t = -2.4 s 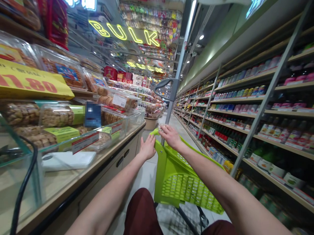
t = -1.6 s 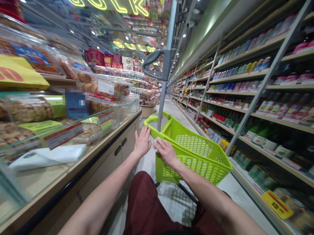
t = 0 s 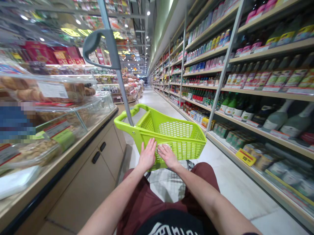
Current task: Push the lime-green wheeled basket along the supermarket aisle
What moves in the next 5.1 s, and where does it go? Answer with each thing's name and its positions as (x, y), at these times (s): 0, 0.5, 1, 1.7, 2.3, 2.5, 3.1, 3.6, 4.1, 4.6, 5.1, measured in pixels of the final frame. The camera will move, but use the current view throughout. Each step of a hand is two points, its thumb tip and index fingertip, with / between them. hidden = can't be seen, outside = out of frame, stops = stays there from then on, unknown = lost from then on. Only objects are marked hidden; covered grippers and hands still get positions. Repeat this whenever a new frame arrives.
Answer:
crumpled white wipe: (160, 148) (171, 142) (176, 147) (188, 148) (193, 149) (186, 152) (178, 151) (171, 153) (167, 147) (161, 144) (154, 136)
left hand: (153, 155)/(156, 143) (162, 153)/(166, 142) (177, 154)/(179, 148) (184, 161)/(186, 151) (184, 157)/(189, 148) (181, 158)/(185, 149) (170, 155)/(174, 146) (163, 155)/(167, 146) (159, 156)/(163, 146) (149, 152)/(152, 140) (141, 149)/(143, 137)
right hand: (161, 156)/(157, 153) (174, 149)/(169, 145) (179, 150)/(177, 141) (188, 155)/(184, 149) (195, 154)/(191, 147) (190, 156)/(185, 150) (181, 154)/(175, 148) (173, 155)/(167, 151) (167, 156)/(162, 153) (160, 152)/(155, 149) (151, 146)/(147, 143)

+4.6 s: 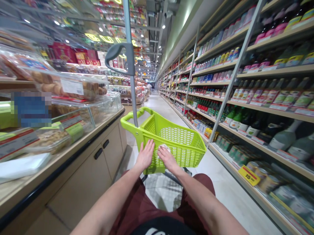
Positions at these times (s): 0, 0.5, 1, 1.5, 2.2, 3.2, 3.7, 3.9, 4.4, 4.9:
crumpled white wipe: (163, 148) (157, 140) (141, 130) (143, 128) (159, 133) (191, 145) (187, 147) (197, 147) (194, 144) (167, 137)
left hand: (150, 155)/(155, 144) (143, 150)/(147, 139) (132, 148)/(136, 137) (134, 142)/(138, 130) (145, 143)/(150, 134) (154, 146)/(159, 137) (154, 146)/(157, 136) (140, 136)/(139, 123) (133, 133)/(132, 122) (139, 136)/(139, 125)
right hand: (161, 156)/(157, 153) (153, 149)/(149, 146) (140, 140)/(136, 136) (143, 137)/(139, 132) (157, 142)/(153, 135) (193, 148)/(190, 143) (188, 149)/(185, 145) (198, 150)/(195, 146) (193, 146)/(192, 144) (169, 139)/(164, 133)

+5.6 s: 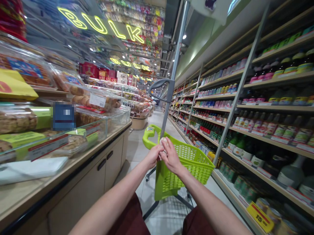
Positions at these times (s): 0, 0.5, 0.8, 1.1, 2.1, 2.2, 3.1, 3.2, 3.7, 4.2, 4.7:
lime-green shopping cart: (181, 163) (176, 162) (176, 163) (177, 162) (180, 162) (180, 160) (176, 159) (176, 159) (172, 159) (174, 160) (176, 160)
crumpled white wipe: (162, 143) hidden hidden hidden (165, 148) (169, 148) (179, 148) (174, 149) (187, 150) (180, 147) (177, 147)
left hand: (166, 148)/(166, 147) (149, 149)/(151, 137) (148, 152)/(151, 138) (150, 152)/(152, 138) (154, 146)/(154, 143) (157, 147)/(157, 144) (169, 151)/(167, 143) (169, 150)/(166, 141) (170, 150)/(167, 140) (167, 151)/(166, 140) (168, 153)/(168, 142)
right hand: (163, 153)/(163, 141) (166, 120)/(159, 116) (160, 138)/(153, 135) (163, 130)/(156, 125) (168, 151)/(166, 144) (171, 151)/(169, 144) (180, 150)/(176, 144) (176, 151)/(172, 144) (189, 151)/(185, 147) (181, 152)/(178, 145) (180, 150)/(177, 143)

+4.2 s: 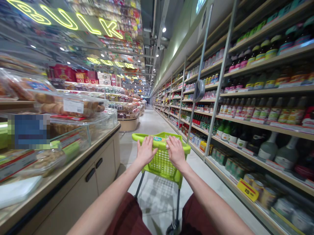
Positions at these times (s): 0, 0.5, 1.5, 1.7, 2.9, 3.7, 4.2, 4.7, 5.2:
lime-green shopping cart: (163, 155) (166, 155) (167, 154) (168, 155) (166, 154) (160, 152) (156, 154) (157, 156) (158, 157)
crumpled white wipe: (168, 142) (165, 142) (168, 140) (164, 143) (180, 138) (174, 139) (178, 141) (180, 141) (183, 143)
left hand: (155, 148)/(154, 138) (156, 149)/(156, 139) (156, 154)/(157, 142) (153, 154)/(155, 141) (152, 152)/(152, 140) (161, 155)/(160, 142) (167, 158)/(165, 144) (171, 161)/(168, 146) (171, 162)/(168, 148)
right hand: (169, 147)/(166, 140) (168, 145)/(164, 138) (171, 142)/(168, 136) (166, 145)/(162, 138) (182, 139)/(179, 135) (175, 141)/(172, 136) (180, 143)/(176, 138) (182, 144)/(179, 140) (185, 146)/(182, 142)

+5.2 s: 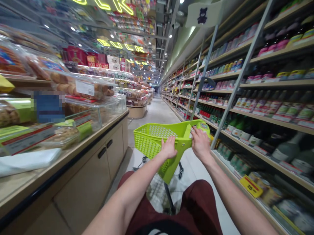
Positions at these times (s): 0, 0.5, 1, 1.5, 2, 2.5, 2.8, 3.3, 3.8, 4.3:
crumpled white wipe: (192, 134) (196, 131) (200, 135) (185, 161) (182, 163) (183, 155) (182, 143) (177, 145) (192, 130) (190, 133)
left hand: (177, 151)/(175, 137) (175, 154)/(175, 140) (170, 154)/(172, 142) (172, 158)/(172, 144) (173, 165)/(174, 151) (171, 164)/(172, 150) (171, 166)/(173, 152) (167, 158)/(168, 144) (169, 152)/(169, 140) (165, 153)/(166, 141)
right hand: (194, 138)/(191, 133) (197, 140)/(193, 134) (202, 142)/(197, 135) (186, 169)/(181, 165) (182, 170)/(177, 167) (183, 164)/(177, 160) (185, 152)/(179, 147) (179, 154)/(174, 149) (194, 138)/(189, 132) (191, 139)/(186, 134)

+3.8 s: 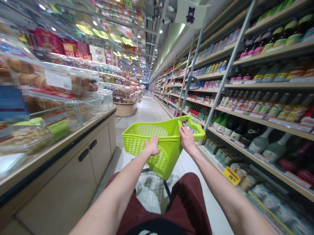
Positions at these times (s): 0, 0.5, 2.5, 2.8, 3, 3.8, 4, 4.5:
lime-green shopping cart: (158, 143) (160, 145) (162, 145) (164, 145) stops
crumpled white wipe: (182, 127) (180, 130) (174, 137) (169, 137) (175, 137) (187, 136) (187, 141) (174, 139)
right hand: (183, 135)/(178, 130) (180, 136)/(175, 132) (173, 141)/(170, 138) (169, 143)/(165, 138) (172, 142)/(168, 136) (187, 143)/(183, 136) (186, 150)/(181, 143) (174, 148)/(170, 141)

